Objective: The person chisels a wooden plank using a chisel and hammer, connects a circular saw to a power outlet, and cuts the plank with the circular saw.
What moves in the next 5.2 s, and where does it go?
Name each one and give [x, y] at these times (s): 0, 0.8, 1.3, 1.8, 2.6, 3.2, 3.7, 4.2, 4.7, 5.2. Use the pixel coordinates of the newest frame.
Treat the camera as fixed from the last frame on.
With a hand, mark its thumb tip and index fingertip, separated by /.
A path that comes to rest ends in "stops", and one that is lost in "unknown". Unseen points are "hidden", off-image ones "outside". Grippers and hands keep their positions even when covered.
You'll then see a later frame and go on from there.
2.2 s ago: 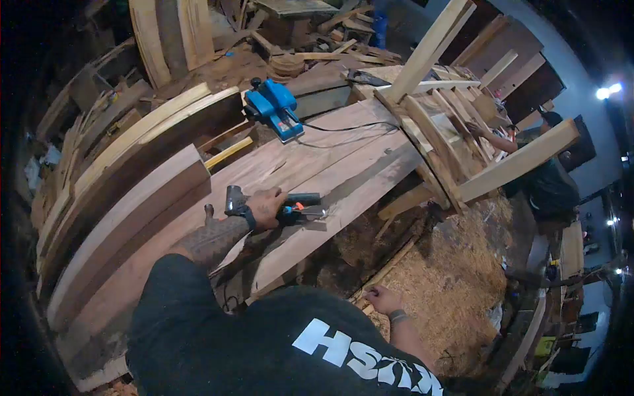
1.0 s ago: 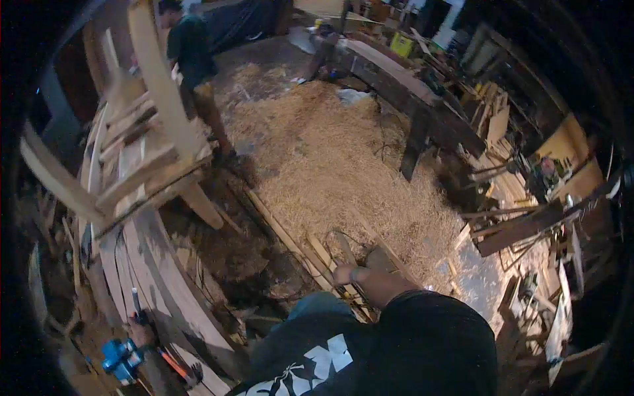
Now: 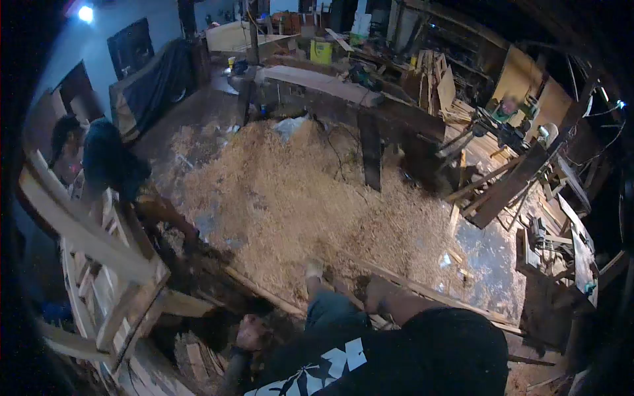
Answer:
left hand: [265, 335]/[264, 324] [271, 210]/[269, 215] [301, 161]/[301, 164] [390, 163]/[390, 167] [462, 148]/[461, 148] [469, 125]/[467, 125] [447, 98]/[445, 99] [422, 84]/[419, 85] [408, 77]/[405, 79] [396, 52]/[393, 53]
right hand: [362, 305]/[367, 303] [364, 230]/[367, 231] [382, 190]/[387, 196] [429, 236]/[429, 242] [488, 186]/[488, 188] [485, 153]/[485, 154] [468, 102]/[467, 103] [451, 95]/[448, 95] [436, 95]/[435, 96] [423, 72]/[422, 73]

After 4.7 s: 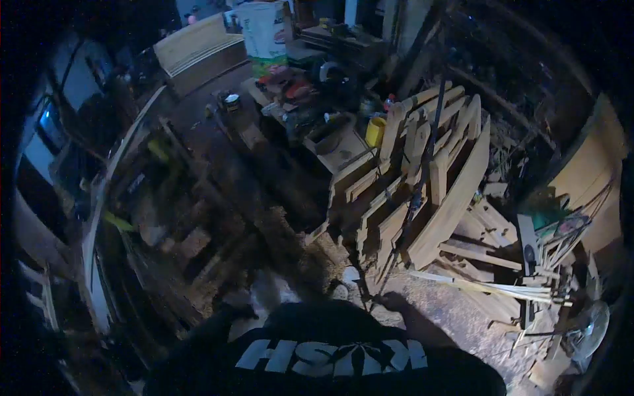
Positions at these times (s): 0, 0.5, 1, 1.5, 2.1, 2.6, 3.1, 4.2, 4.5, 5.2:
teal circular saw with grey guard: [334, 77] [334, 77] [334, 77] [332, 76] [326, 60] [340, 206] [327, 395] outside outside outside
left hand: [255, 298]/[251, 295] [274, 147]/[272, 147] [308, 70]/[304, 70] [323, 73]/[318, 73] [318, 49]/[319, 47] [346, 178]/[358, 178] outside outside outside unknown
right hand: [377, 307]/[378, 302] [365, 221]/[366, 221] [345, 222]/[347, 228] [333, 218]/[335, 226] [293, 267]/[295, 276] [277, 311]/[281, 318] [233, 360]/[233, 362] outside outside outside

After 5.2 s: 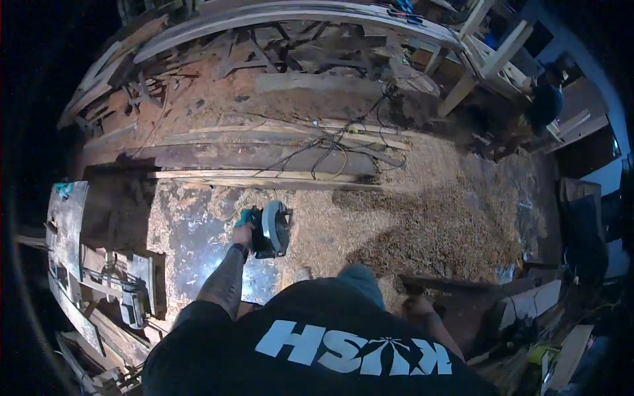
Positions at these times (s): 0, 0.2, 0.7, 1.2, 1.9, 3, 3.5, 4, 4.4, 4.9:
teal circular saw with grey guard: [267, 230] [247, 210] [216, 207] [226, 105] outside outside stops
left hand: [251, 227]/[250, 226] [237, 209]/[237, 209] [210, 202]/[209, 206] [219, 107]/[220, 109] outside [234, 6]/[239, 6] [227, 1]/[230, 3] outside stops
right hand: [404, 304]/[407, 300] [402, 260]/[403, 262] [380, 118]/[383, 119] [305, 58]/[306, 60] [272, 12]/[274, 14] outside outside stops

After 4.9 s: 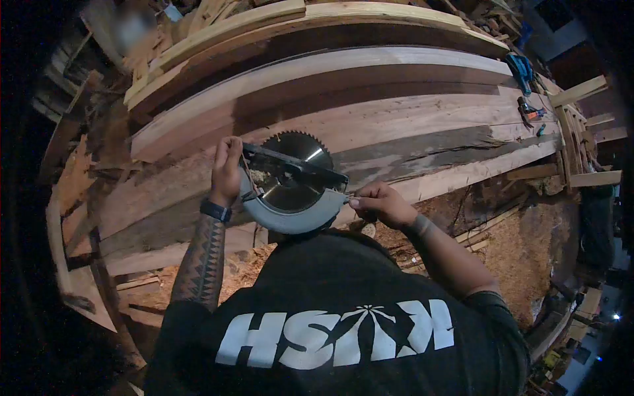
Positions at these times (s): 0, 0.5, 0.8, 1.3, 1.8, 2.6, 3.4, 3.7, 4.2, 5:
teal circular saw with grey guard: [291, 184] [288, 183] [289, 184] [290, 186] [291, 187] [292, 185] [282, 177] stops
left hand: [236, 140]/[243, 143] [239, 139]/[245, 140] [238, 139]/[245, 139] [235, 144]/[242, 145] [232, 146]/[244, 146] [289, 207]/[277, 185] [303, 229]/[299, 199] [305, 230]/[303, 197] [285, 241]/[287, 207] [265, 238]/[271, 210]
right hand: [352, 203]/[363, 215] [346, 218]/[361, 210] [344, 214]/[355, 218] [353, 208]/[359, 210] [352, 198]/[358, 197] [348, 190]/[352, 196] [335, 202]/[338, 185] [331, 199]/[334, 178] [325, 211]/[322, 194] [348, 195]/[341, 176]

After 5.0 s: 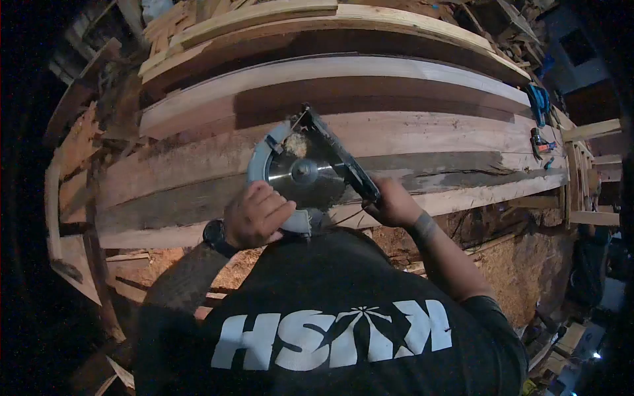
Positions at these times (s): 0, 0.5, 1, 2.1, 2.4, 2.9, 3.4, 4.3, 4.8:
left hand: [278, 233]/[291, 206] [291, 236]/[298, 213] [298, 233]/[299, 215] [312, 241]/[298, 217] [313, 241]/[299, 217] [305, 240]/[297, 218] [306, 239]/[298, 218] [306, 235]/[299, 216] [318, 229]/[312, 206]
right hand: [366, 201]/[361, 181] [416, 155]/[405, 140] [373, 158]/[363, 150] [396, 159]/[384, 165] [370, 206]/[373, 203] [367, 218]/[372, 208] [361, 203]/[374, 172] [360, 214]/[370, 164] [355, 238]/[360, 222]

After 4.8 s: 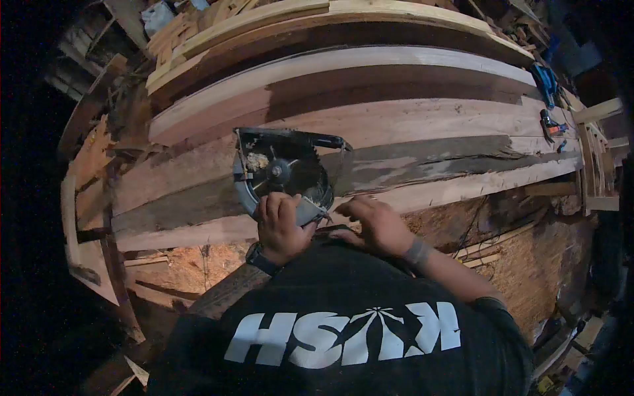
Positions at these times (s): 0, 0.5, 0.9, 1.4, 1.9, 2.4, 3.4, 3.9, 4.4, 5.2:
teal circular saw with grey guard: [281, 176] [281, 175] [278, 175] [277, 175] [271, 171] [282, 177] [292, 178] [296, 179] [292, 181] [289, 186]
left hand: [307, 221]/[297, 198] [316, 218]/[303, 196] [319, 216]/[304, 193] [320, 216]/[304, 193] [318, 212]/[300, 174] [317, 225]/[309, 184] [303, 229]/[308, 194] [309, 232]/[316, 193] [309, 235]/[316, 196] [306, 237]/[314, 200]
right hand: [341, 229]/[347, 212] [338, 208]/[340, 209] [340, 205]/[344, 207] [339, 196]/[346, 203] [345, 179]/[343, 164] [352, 154]/[356, 170] [362, 193]/[362, 192] [363, 191]/[364, 194] [360, 197]/[360, 188] [356, 199]/[356, 198]

